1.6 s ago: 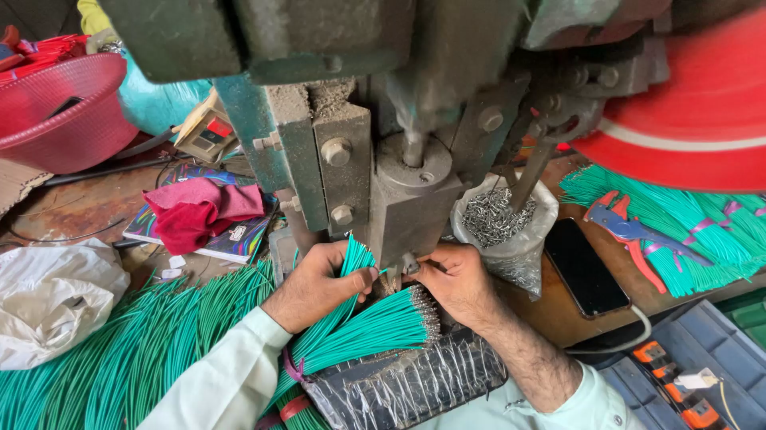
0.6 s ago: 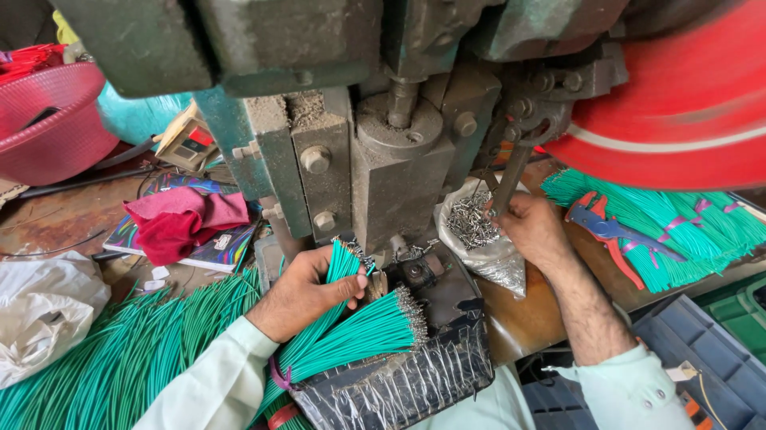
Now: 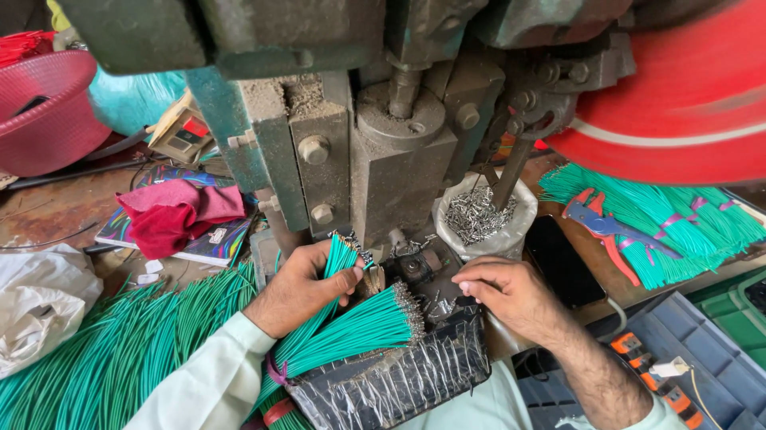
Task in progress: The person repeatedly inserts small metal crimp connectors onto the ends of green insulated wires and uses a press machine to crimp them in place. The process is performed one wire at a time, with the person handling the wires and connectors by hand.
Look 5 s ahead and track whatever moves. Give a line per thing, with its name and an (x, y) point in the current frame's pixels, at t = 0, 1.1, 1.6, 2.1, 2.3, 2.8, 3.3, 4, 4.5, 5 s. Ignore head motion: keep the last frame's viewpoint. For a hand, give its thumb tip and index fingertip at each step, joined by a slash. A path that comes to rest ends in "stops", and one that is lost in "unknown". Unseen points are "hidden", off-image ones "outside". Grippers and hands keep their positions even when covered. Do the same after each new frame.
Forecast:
right hand: (463, 287)/(455, 281) (390, 267)/(386, 264) (420, 283)/(409, 275) (461, 297)/(459, 292) (447, 268)/(438, 262) (390, 267)/(386, 264) (393, 272)/(387, 265) (436, 268)/(431, 263) (391, 268)/(388, 267) (403, 283)/(394, 273)

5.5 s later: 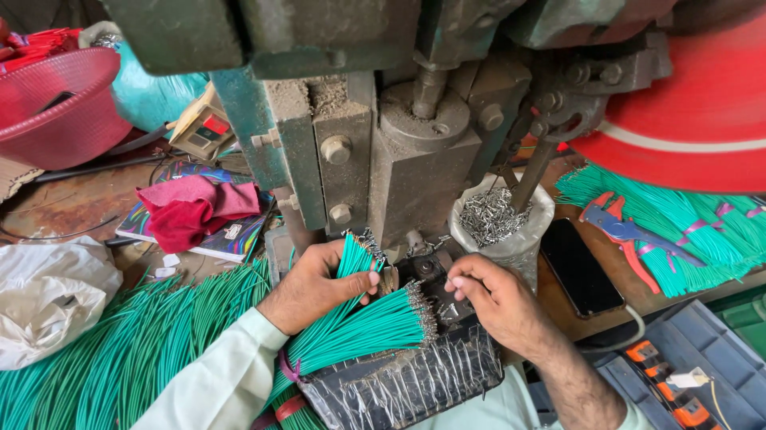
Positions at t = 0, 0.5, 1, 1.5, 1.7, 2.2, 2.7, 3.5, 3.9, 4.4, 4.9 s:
right hand: (456, 284)/(452, 282) (405, 264)/(400, 263) (403, 269)/(400, 264) (408, 258)/(406, 257) (412, 257)/(408, 257) (404, 265)/(404, 260) (405, 271)/(402, 261) (452, 305)/(448, 299) (456, 297)/(456, 294) (408, 265)/(402, 259) (404, 267)/(400, 263)

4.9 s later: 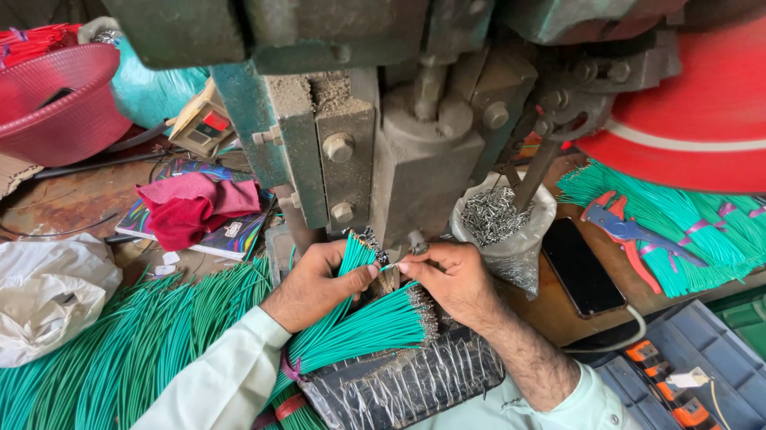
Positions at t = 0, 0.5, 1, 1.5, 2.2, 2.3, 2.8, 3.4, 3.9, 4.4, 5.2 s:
right hand: (405, 267)/(401, 262) (449, 304)/(446, 298) (410, 264)/(404, 260) (404, 267)/(400, 265) (446, 270)/(436, 267) (438, 262)/(430, 260) (404, 264)/(399, 262) (418, 283)/(410, 275) (436, 272)/(428, 267) (404, 266)/(401, 263) (492, 234)/(488, 222)

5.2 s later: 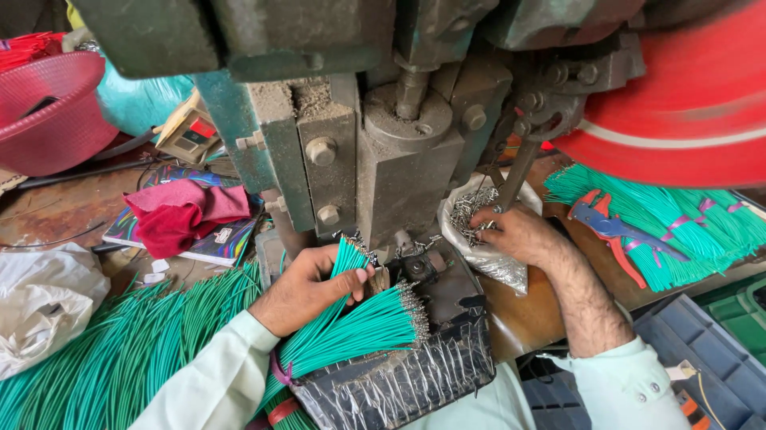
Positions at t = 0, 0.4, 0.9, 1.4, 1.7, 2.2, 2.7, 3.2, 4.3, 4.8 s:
pinch of small metal crimp connectors: (482, 227) (484, 236) (444, 311) stops
right hand: (480, 233)/(477, 221) (482, 242)/(476, 231) (473, 288)/(460, 281) (439, 291)/(439, 283) (429, 265)/(420, 259) (394, 268)/(390, 265) (409, 283)/(399, 274) (444, 293)/(442, 287) (446, 283)/(446, 274) (418, 265)/(411, 258)

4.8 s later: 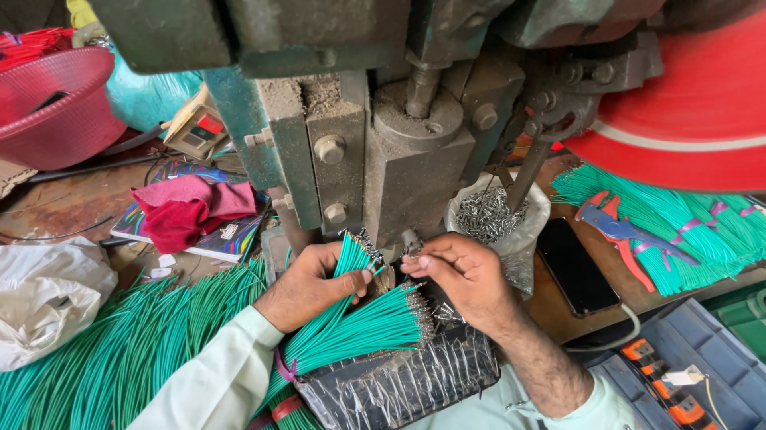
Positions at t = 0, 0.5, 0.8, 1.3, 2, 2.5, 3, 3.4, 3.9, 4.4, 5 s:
right hand: (425, 264)/(418, 257) (399, 267)/(395, 264) (399, 267)/(397, 264) (443, 312)/(439, 301) (450, 295)/(450, 286) (419, 267)/(410, 255) (402, 268)/(396, 263) (418, 285)/(408, 275) (434, 269)/(429, 267) (398, 265)/(396, 263) (454, 304)/(452, 294)

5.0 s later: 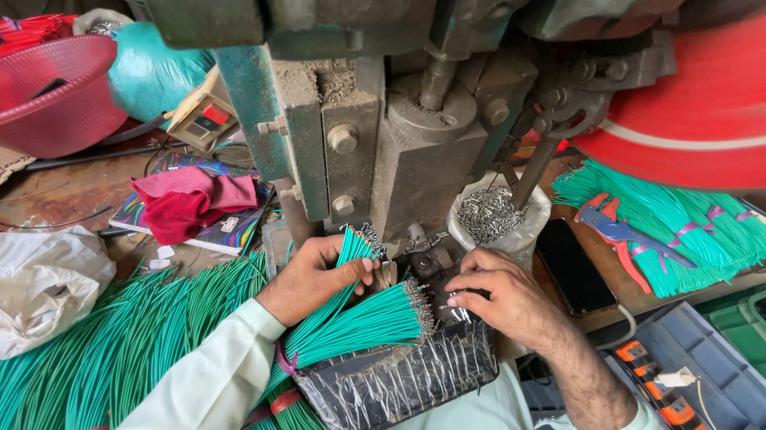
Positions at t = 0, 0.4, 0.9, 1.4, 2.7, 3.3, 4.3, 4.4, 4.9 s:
right hand: (454, 301)/(452, 291) (451, 265)/(442, 263) (402, 262)/(398, 258) (421, 281)/(411, 271) (401, 265)/(398, 259) (462, 279)/(453, 268) (404, 269)/(398, 261) (416, 276)/(408, 268) (455, 288)/(456, 285)

